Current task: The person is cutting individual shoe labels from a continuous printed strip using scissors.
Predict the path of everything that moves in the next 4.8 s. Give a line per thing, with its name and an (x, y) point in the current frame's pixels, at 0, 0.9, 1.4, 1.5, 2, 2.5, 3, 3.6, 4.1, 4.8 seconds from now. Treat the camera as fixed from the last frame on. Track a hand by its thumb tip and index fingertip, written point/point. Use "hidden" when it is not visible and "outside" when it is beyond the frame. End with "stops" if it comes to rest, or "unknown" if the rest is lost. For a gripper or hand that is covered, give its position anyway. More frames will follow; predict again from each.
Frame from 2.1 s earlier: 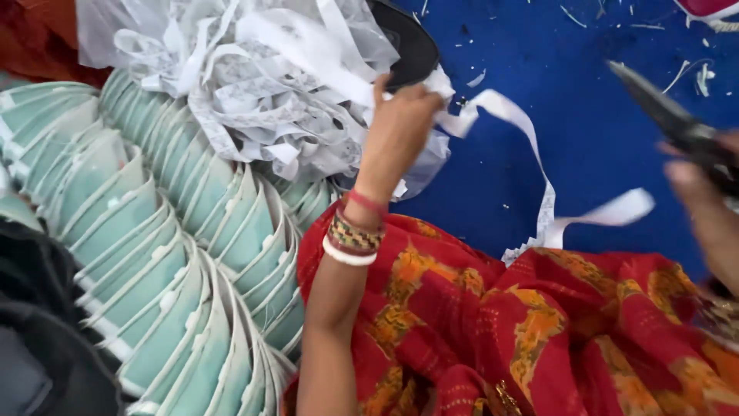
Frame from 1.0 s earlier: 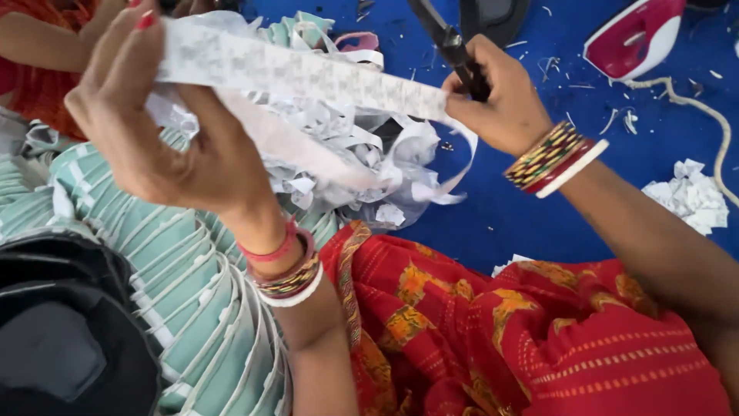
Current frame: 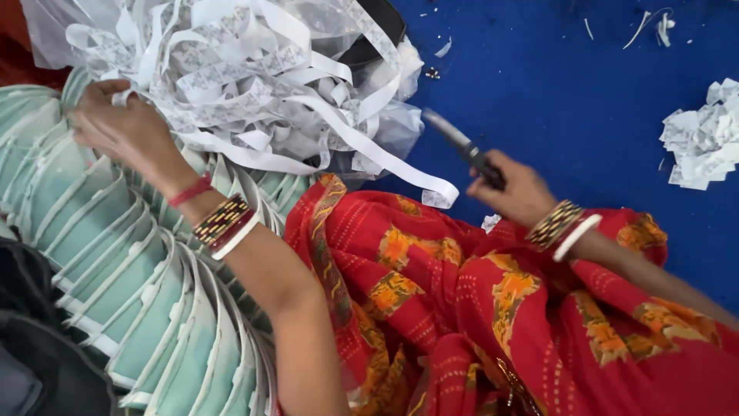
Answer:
black-handled scissors: (473, 155) (501, 156) (569, 96) (566, 100) (597, 95) (598, 160) (604, 154) (603, 180) (569, 149) (569, 137)
white printed label strip: (266, 159) (282, 137) (491, 169) (533, 150) (529, 128) (509, 114) (500, 119) (517, 87) (528, 101) (535, 104)
left hand: (128, 108)/(121, 91) (75, 106)/(76, 100) (443, 120)/(435, 83) (530, 133)/(537, 111) (502, 124)/(501, 111) (491, 108)/(488, 104) (487, 118)/(482, 109) (489, 90)/(492, 83) (501, 96)/(502, 92) (509, 100)/(509, 98)
right hand: (470, 188)/(472, 174) (511, 170)/(525, 155) (564, 145)/(564, 122) (560, 148)/(564, 128) (575, 147)/(591, 126) (595, 199)/(606, 172) (574, 198)/(638, 163) (589, 208)/(589, 195) (556, 182)/(553, 184) (554, 169)/(553, 172)

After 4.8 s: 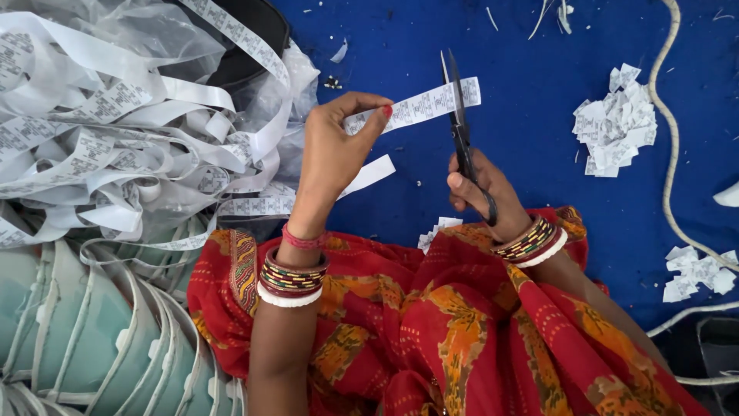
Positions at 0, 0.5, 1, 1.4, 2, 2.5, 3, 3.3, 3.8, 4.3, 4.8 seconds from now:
black-handled scissors: (460, 134) (459, 133) (452, 174) (447, 138) (452, 168) (441, 148) (544, 96) (478, 169) (464, 132) (472, 162) (448, 136)
white printed label strip: (416, 109) (414, 109) (405, 102) (413, 110) (410, 110) (416, 118) (447, 138) (406, 82) (417, 106) (404, 103) (410, 112)
left hand: (385, 109)/(385, 103) (383, 109)/(385, 105) (382, 103)/(383, 96) (393, 108)/(394, 103) (393, 110)/(395, 102) (406, 114)/(408, 105) (414, 141)/(414, 134) (365, 97)/(367, 91) (377, 111)/(378, 108) (374, 108)/(376, 103) (386, 111)/(385, 108)
right hand: (451, 175)/(452, 173) (448, 178)/(454, 174) (445, 208)/(448, 201) (437, 178)/(441, 177) (441, 204)/(447, 197) (427, 196)/(438, 188) (488, 144)/(508, 125) (467, 204)/(468, 191) (451, 177)/(455, 169) (453, 201)/(459, 190) (433, 185)/(441, 175)

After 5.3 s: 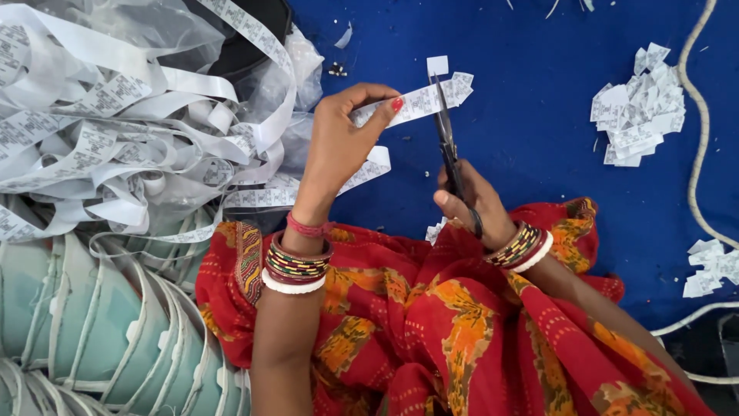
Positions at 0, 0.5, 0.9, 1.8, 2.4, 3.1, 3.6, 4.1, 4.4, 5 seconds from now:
black-handled scissors: (449, 153) (447, 140) (556, 73) (464, 126) (473, 142) (452, 133) (453, 131) (453, 171) (445, 138) (444, 136)
white printed label strip: (411, 105) (413, 110) (439, 121) (413, 92) (405, 91) (410, 106) (409, 106) (397, 92) (410, 113) (412, 110)
left hand: (395, 102)/(394, 98) (404, 107)/(401, 103) (401, 125)/(398, 117) (373, 98)/(374, 93) (375, 97)/(376, 93) (388, 105)/(388, 99) (389, 105)/(387, 100) (380, 95)/(377, 91) (400, 108)/(397, 104) (402, 108)/(401, 103)
right hand: (437, 194)/(443, 183) (431, 193)/(443, 180) (500, 123)/(525, 103) (452, 171)/(456, 163) (453, 189)/(461, 178) (438, 179)/(446, 170) (438, 177)/(448, 168) (441, 209)/(449, 198) (431, 186)/(439, 175) (429, 183)/(439, 173)

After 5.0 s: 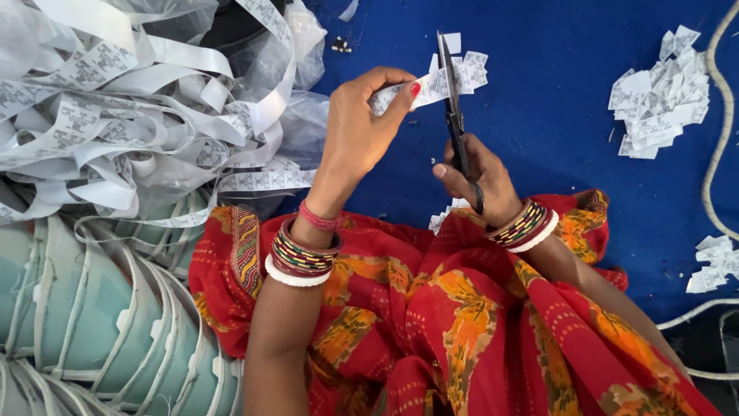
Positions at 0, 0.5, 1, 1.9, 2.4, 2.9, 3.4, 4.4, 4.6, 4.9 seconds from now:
black-handled scissors: (454, 119) (514, 69) (470, 155) (474, 127) (452, 120) (460, 135) (441, 129) (537, 108) (473, 162) (475, 116)
white printed label strip: (423, 90) (449, 124) (413, 62) (407, 77) (415, 85) (406, 85) (413, 90) (406, 72) (401, 67) (421, 61)
left hand: (412, 88)/(410, 82) (431, 124)/(434, 114) (372, 72)/(372, 67) (381, 80)/(381, 73) (396, 84)/(395, 77) (392, 84)/(391, 78) (406, 86)/(405, 79) (386, 84)/(387, 78) (374, 77)/(378, 65) (376, 76)/(384, 60)
right hand: (437, 169)/(447, 158) (468, 123)/(488, 101) (459, 195)/(462, 183) (453, 176)/(460, 164) (438, 170)/(446, 161) (443, 181)/(453, 170) (427, 178)/(436, 166) (498, 158)/(513, 140) (469, 198)/(465, 187) (462, 168)/(459, 158)

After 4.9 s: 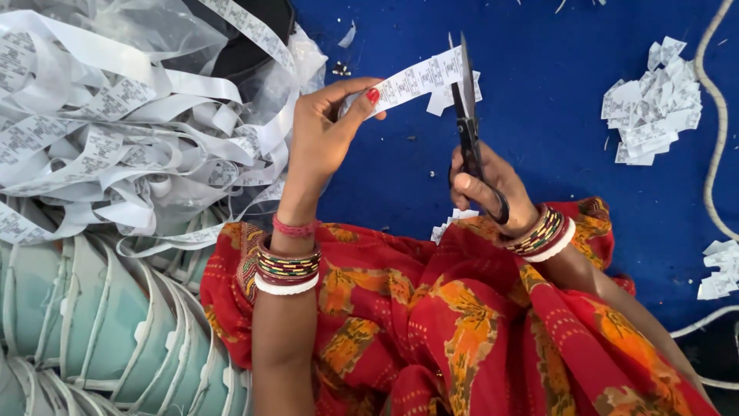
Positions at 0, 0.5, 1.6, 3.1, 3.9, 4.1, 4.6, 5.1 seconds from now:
black-handled scissors: (468, 129) (459, 122) (440, 131) (471, 106) (456, 130) (452, 117) (454, 119) (455, 154)
white printed label strip: (413, 81) (414, 89) (408, 95) (428, 148) (398, 89) (400, 90) (399, 90) (394, 86)
left hand: (371, 96)/(379, 81) (379, 100)/(386, 89) (386, 99)/(391, 90) (418, 135)/(422, 128) (364, 94)/(368, 85) stops
right hand: (457, 179)/(455, 169) (447, 175)/(452, 163) (428, 182)/(436, 171) (436, 159)/(451, 137) (446, 177)/(446, 168) (442, 167)/(445, 159) (441, 166)/(447, 158) (444, 192)/(450, 180)

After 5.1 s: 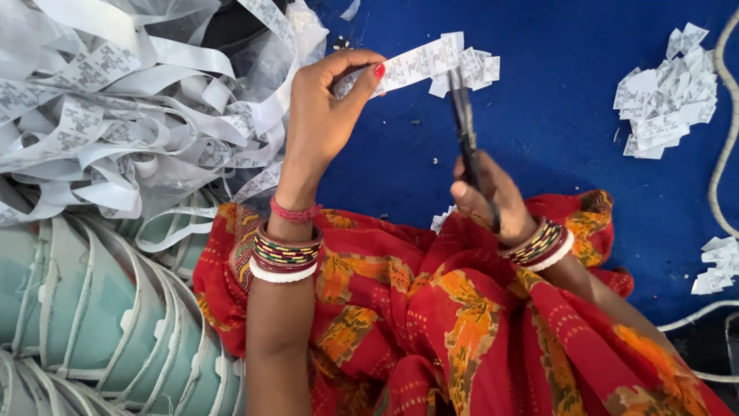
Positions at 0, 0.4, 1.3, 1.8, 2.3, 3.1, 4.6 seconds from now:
black-handled scissors: (468, 143) (446, 116) (453, 115) (445, 136) (442, 125) (488, 152) (473, 108)
white printed label strip: (410, 67) (411, 78) (414, 78) (411, 81) (411, 88) (382, 59) (412, 73)
left hand: (377, 71)/(382, 61) (386, 77)/(389, 70) (390, 77)/(393, 71) (393, 76)/(394, 67) (402, 80)/(403, 71) (362, 63)/(365, 55) (373, 73)/(378, 67)
right hand: (454, 182)/(460, 170) (433, 166)/(441, 157) (437, 165)/(444, 155) (434, 180)/(441, 170) (428, 177)/(439, 166) (477, 188)/(473, 172) (456, 160)/(462, 152)

